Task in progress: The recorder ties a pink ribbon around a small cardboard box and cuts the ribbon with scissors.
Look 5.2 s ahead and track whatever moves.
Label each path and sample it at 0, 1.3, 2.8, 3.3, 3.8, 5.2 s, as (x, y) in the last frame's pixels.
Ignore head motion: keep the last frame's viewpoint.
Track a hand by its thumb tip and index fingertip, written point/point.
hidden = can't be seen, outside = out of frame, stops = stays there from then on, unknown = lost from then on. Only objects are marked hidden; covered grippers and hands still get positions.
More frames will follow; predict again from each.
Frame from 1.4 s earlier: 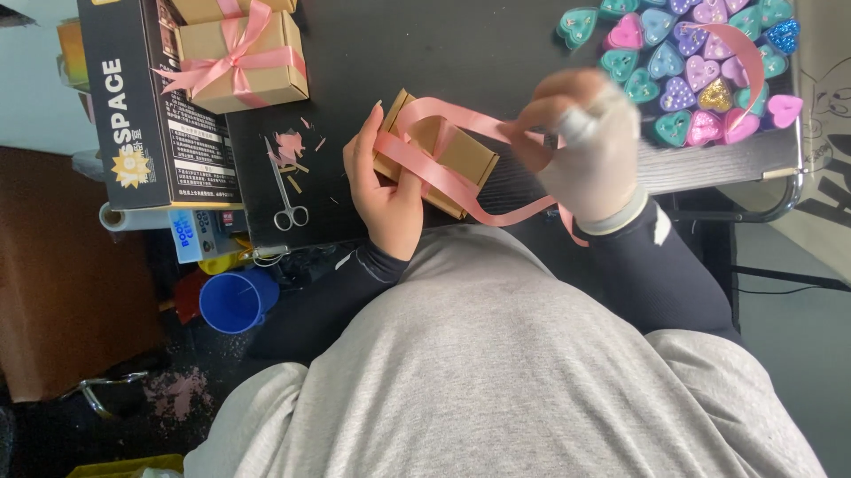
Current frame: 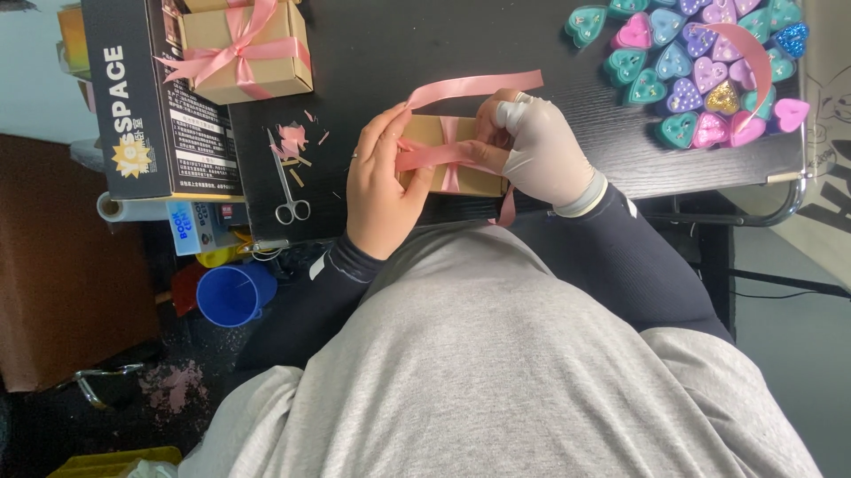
small brown cardboard box: (455, 157) (467, 159) (480, 163) stops
long pink satin ribbon: (449, 154) (468, 161) (479, 162) (482, 162) stops
left hand: (424, 161)/(408, 112) (389, 167)/(374, 115) (457, 177)/(459, 115) (449, 176)/(479, 162) (457, 175)/(480, 160) (466, 170)/(482, 150)
right hand: (462, 154)/(486, 143) (479, 161)/(510, 155) (505, 154)/(530, 139) (521, 127)/(538, 108) (511, 177)/(517, 145) (503, 183)/(515, 158)

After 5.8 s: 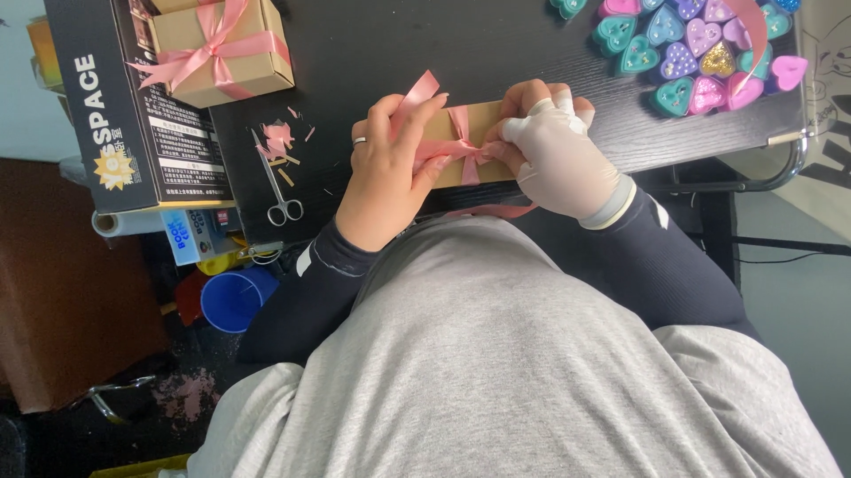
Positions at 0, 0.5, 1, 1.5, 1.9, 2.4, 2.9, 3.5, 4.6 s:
left hand: (446, 161)/(441, 100) (438, 160)/(456, 115) (449, 163)/(456, 118) (436, 168)/(471, 152) (433, 172)/(471, 149) (434, 165)/(474, 141) (439, 165)/(469, 138) (441, 160)/(463, 123) (449, 180)/(404, 140)
right hand: (490, 151)/(495, 151) (494, 172)/(498, 137) (506, 187)/(497, 125) (494, 184)/(481, 153) (483, 174)/(473, 158) (608, 197)/(599, 121) (673, 106)/(712, 86) (501, 191)/(543, 136) (493, 148)/(522, 132)

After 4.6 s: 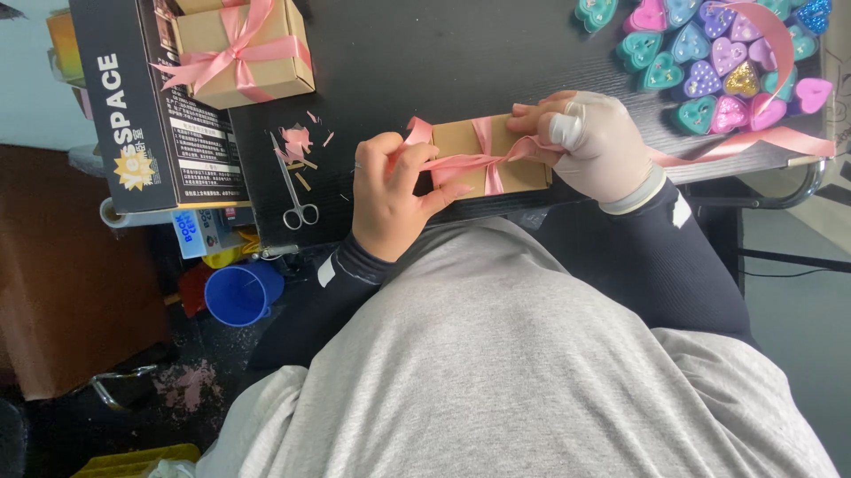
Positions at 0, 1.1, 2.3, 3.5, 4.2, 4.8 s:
small brown cardboard box: (489, 157) (473, 147) (473, 145) (483, 152) (487, 159) (491, 162)
long pink satin ribbon: (491, 161) (473, 151) (474, 147) (480, 152) (487, 152) (491, 157)
left hand: (468, 186)/(426, 145) (464, 214)/(458, 206) (397, 110)/(297, 53) (490, 159)/(411, 71) (461, 139)/(468, 143) (461, 150)/(467, 152)
right hand: (514, 156)/(545, 141) (479, 141)/(518, 126) (472, 145)/(512, 124) (481, 167)/(495, 157) (484, 154)/(531, 135) (485, 130)/(524, 118)

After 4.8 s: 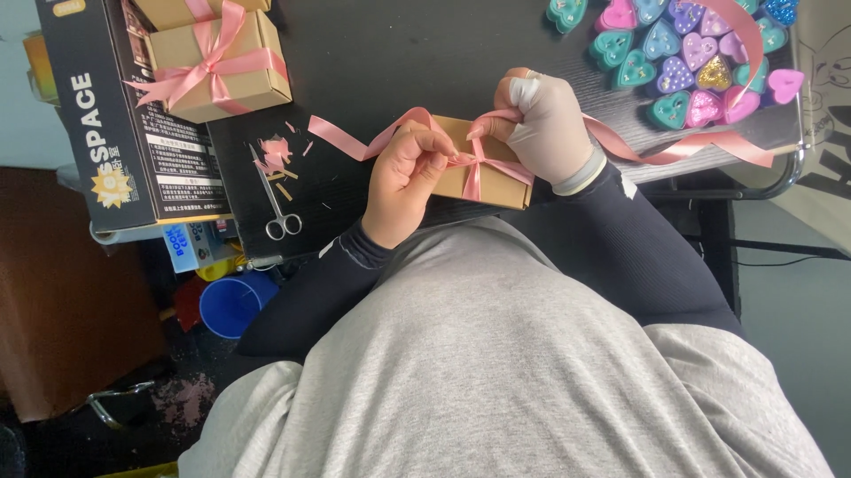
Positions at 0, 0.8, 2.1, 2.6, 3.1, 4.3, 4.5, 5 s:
long pink satin ribbon: (476, 158) (481, 165) (490, 157) (486, 147) (484, 149) (474, 152) (475, 153) (485, 141)
left hand: (446, 153)/(452, 155) (457, 152)/(451, 156) (490, 153)/(497, 126) (499, 155)/(495, 164) (488, 156)/(491, 166) (479, 154)/(483, 161) (482, 156)/(482, 165) (488, 159)/(483, 160)
right hand: (469, 131)/(507, 118) (513, 160)/(545, 163) (524, 112)/(558, 119) (507, 103)/(497, 90) (537, 35)/(527, 8) (548, 107)/(559, 82) (518, 92)/(531, 72) (482, 108)/(486, 102)

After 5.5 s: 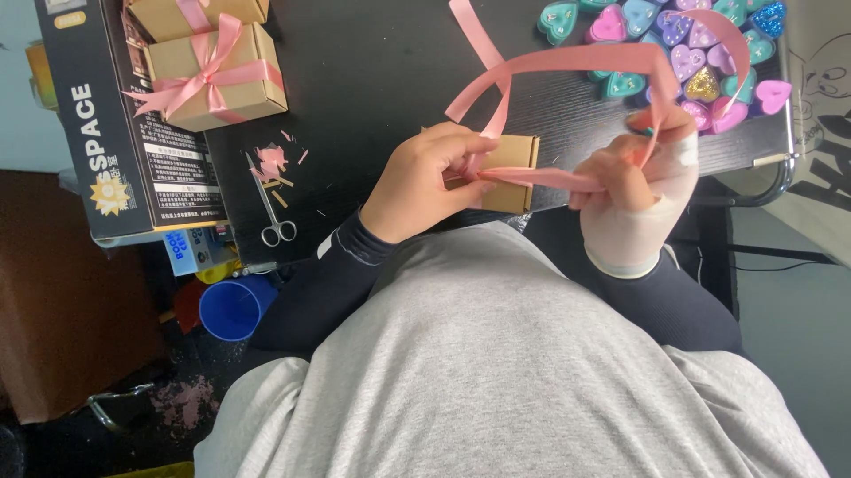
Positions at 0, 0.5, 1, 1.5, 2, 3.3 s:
long pink satin ribbon: (484, 173) (477, 156) (473, 155) (466, 154) (467, 148) (481, 144)
left hand: (488, 187)/(495, 144) (492, 177)/(484, 165) (473, 167)/(477, 160) (463, 161)/(484, 146) (466, 153)/(487, 142) (481, 148)/(488, 144)
right hand: (607, 148)/(633, 128) (442, 45)/(437, 10) (467, 65)/(482, 60) (470, 189)/(482, 160) (470, 170)/(485, 154) (469, 174)/(483, 178)

